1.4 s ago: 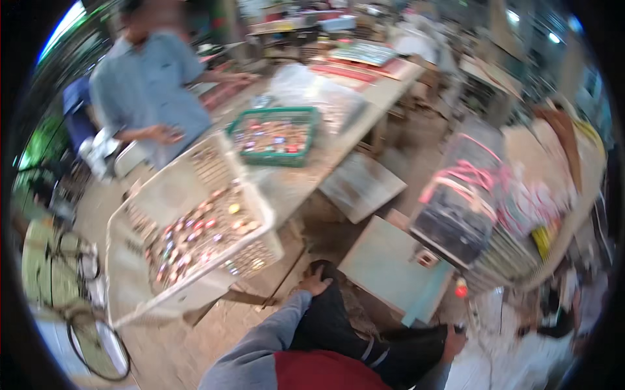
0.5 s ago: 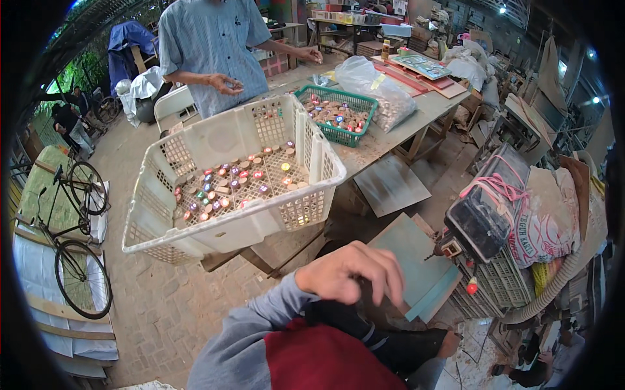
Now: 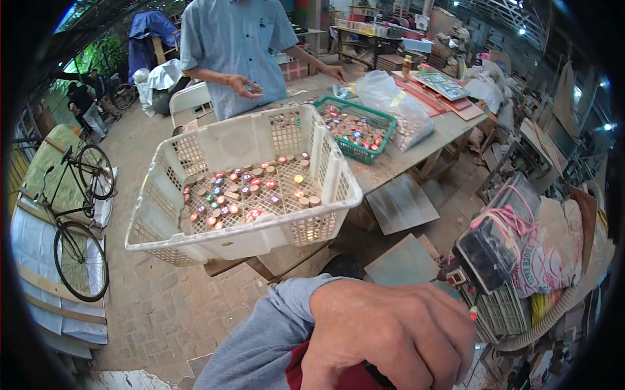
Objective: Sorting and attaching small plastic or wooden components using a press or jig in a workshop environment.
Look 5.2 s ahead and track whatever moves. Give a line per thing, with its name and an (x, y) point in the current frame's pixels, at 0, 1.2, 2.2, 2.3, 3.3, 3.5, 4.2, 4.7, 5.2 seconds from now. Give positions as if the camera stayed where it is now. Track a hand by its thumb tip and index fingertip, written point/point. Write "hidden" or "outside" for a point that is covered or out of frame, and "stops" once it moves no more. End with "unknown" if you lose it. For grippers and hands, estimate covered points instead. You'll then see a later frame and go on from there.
left hand: outside (409, 312)/(498, 287) (295, 241)/(290, 223) (260, 163)/(268, 151) (276, 168)/(278, 159) (275, 176)/(274, 170) (279, 189)/(274, 179) (282, 184)/(271, 179) (281, 187)/(269, 185)

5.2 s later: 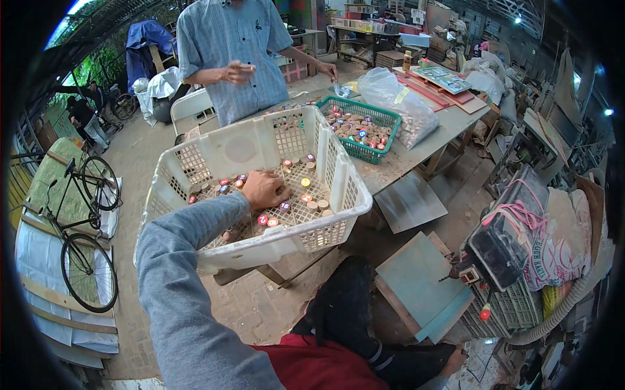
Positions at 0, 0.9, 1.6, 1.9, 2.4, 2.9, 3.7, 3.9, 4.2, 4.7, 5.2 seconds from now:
handful of wooden discs: hidden (284, 153) (336, 315) (356, 312) (384, 271) (395, 282) (389, 284) hidden hidden hidden hidden
left hand: (288, 192)/(275, 190) (297, 153)/(285, 158) (352, 293)/(350, 305) (367, 292)/(369, 302) (386, 256)/(402, 255) (396, 256)/(410, 265) (396, 272)/(402, 263) (395, 273)/(401, 264) (395, 275)/(401, 266) (395, 276)/(400, 276) (397, 273)/(402, 267)
right hand: (459, 345)/(461, 351) (461, 348)/(458, 354) (459, 346)/(459, 350) (458, 346)/(459, 349) (448, 333)/(448, 328) (408, 287)/(412, 271) (409, 286)/(410, 268) (407, 288)/(409, 270) (406, 287)/(410, 271) (399, 284)/(401, 273) (405, 282)/(409, 268)

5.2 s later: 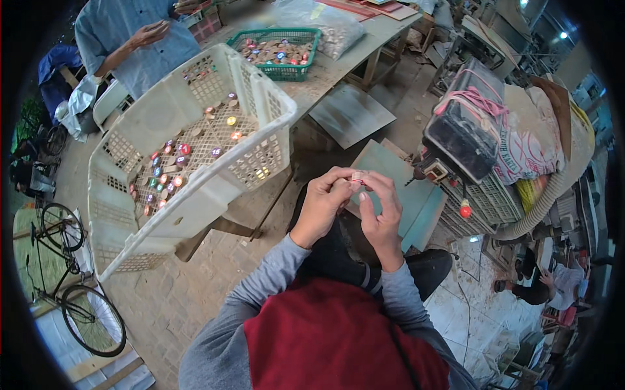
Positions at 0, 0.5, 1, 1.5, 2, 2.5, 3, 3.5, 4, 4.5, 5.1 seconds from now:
wooden disc with red sticker: (355, 180) (356, 184) (353, 196) (352, 199) (354, 214) (365, 221) (369, 241) (366, 231) hidden hidden (372, 190)
left hand: (355, 185)/(359, 177) (355, 189)/(359, 184) (348, 191)/(358, 187) (351, 203)/(357, 202) (348, 206)/(356, 212) (354, 214)/(364, 224) (358, 231)/(365, 242) (360, 229)/(365, 238) (377, 239)/(372, 225) (384, 255)/(384, 241) (372, 198)/(374, 188)
right hand: (367, 193)/(366, 176) (370, 192)/(360, 176) (352, 210)/(357, 184) (356, 208)/(357, 190) (361, 214)/(359, 202) (365, 230)/(364, 212) (368, 246)/(369, 233) (370, 236)/(376, 219) (360, 225)/(347, 222) (370, 229)/(358, 222) (400, 244)/(393, 245)

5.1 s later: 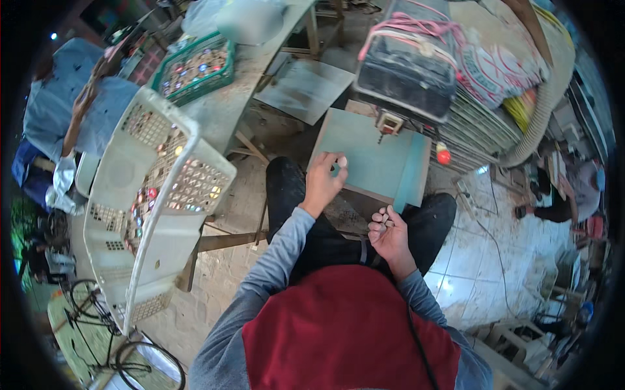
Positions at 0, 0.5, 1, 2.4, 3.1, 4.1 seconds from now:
handful of wooden discs: (385, 218) (403, 228) hidden hidden hidden hidden
wooden disc with red sticker: (342, 162) (368, 158) (369, 158) (377, 147) stops
drill press feed handle with red knobs: (442, 152) (442, 152) (442, 152) (437, 134) stops
left hand: (344, 170)/(343, 159) (369, 164)/(366, 154) (370, 164)/(368, 154) (377, 154)/(374, 145) stops
right hand: (390, 208)/(383, 210) (410, 210)/(405, 206) (389, 132)/(399, 143) (421, 153)/(427, 151) (422, 140)/(429, 136) (433, 117)/(436, 109)

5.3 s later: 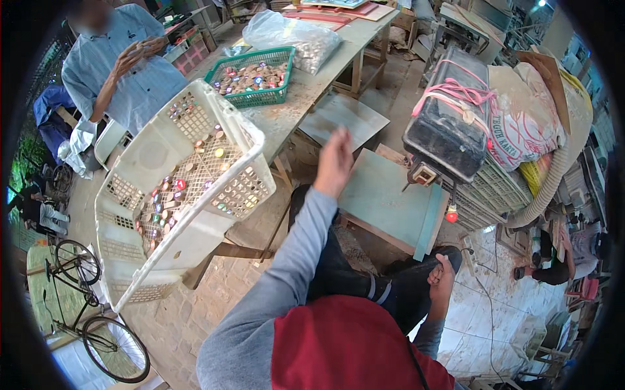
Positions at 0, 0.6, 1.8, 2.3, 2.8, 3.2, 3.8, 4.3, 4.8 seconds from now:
handful of wooden discs: hidden (402, 253) (407, 265) (452, 237) hidden hidden hidden hidden (444, 262)
small wooden disc: hidden (399, 248) (391, 212) (398, 193) (399, 193) (400, 193) (398, 194) (399, 194) (389, 200)
drill press feed handle with red knobs: (452, 213) (452, 213) (452, 213) (451, 213) (455, 192) (455, 189) (459, 193) (457, 191) (454, 212)
left hand: (337, 135)/(344, 130) (397, 247)/(404, 235) (389, 217)/(391, 208) (398, 199)/(396, 192) (398, 198)/(396, 190) (400, 197)/(397, 191) (400, 198)/(396, 193) (399, 198)/(395, 191) (392, 202)/(386, 204)
right hand: (447, 256)/(437, 257) (408, 243)/(400, 232) (415, 251)/(410, 248) (461, 218)/(451, 216) (439, 206)/(445, 201) (441, 198)/(449, 190) (448, 185)/(454, 177) (458, 169)/(463, 159) (452, 245)/(439, 240)

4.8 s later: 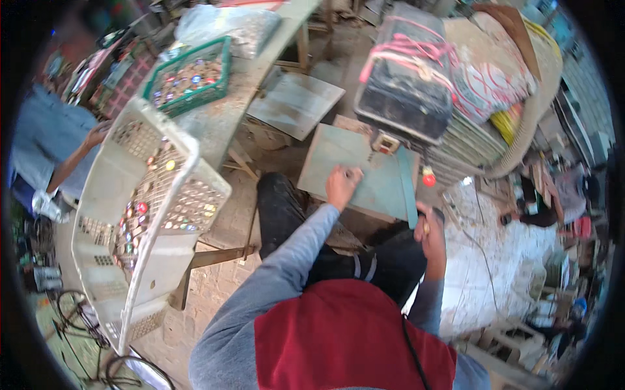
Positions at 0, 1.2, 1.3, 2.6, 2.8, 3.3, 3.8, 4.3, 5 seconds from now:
handful of wooden discs: (426, 227) (380, 236) (380, 236) (428, 216) hidden hidden hidden hidden hidden
wooden disc with yellow sticker: hidden (373, 221) (372, 221) (363, 167) stops
drill press feed handle with red knobs: (428, 175) (428, 175) (428, 175) (428, 175) (426, 175) (424, 152) (429, 150) (429, 152) (420, 177)
left hand: (360, 173)/(354, 176) (368, 229)/(379, 215) (368, 229)/(378, 216) (364, 174)/(361, 165) (365, 168)/(362, 161) stops
right hand: (431, 209)/(417, 205) (378, 223)/(379, 197) (377, 222)/(379, 198) (439, 192)/(431, 184) (439, 177)/(433, 169) (411, 168)/(414, 163) (413, 154)/(419, 149) (420, 142)/(423, 133) (429, 180)/(419, 180)

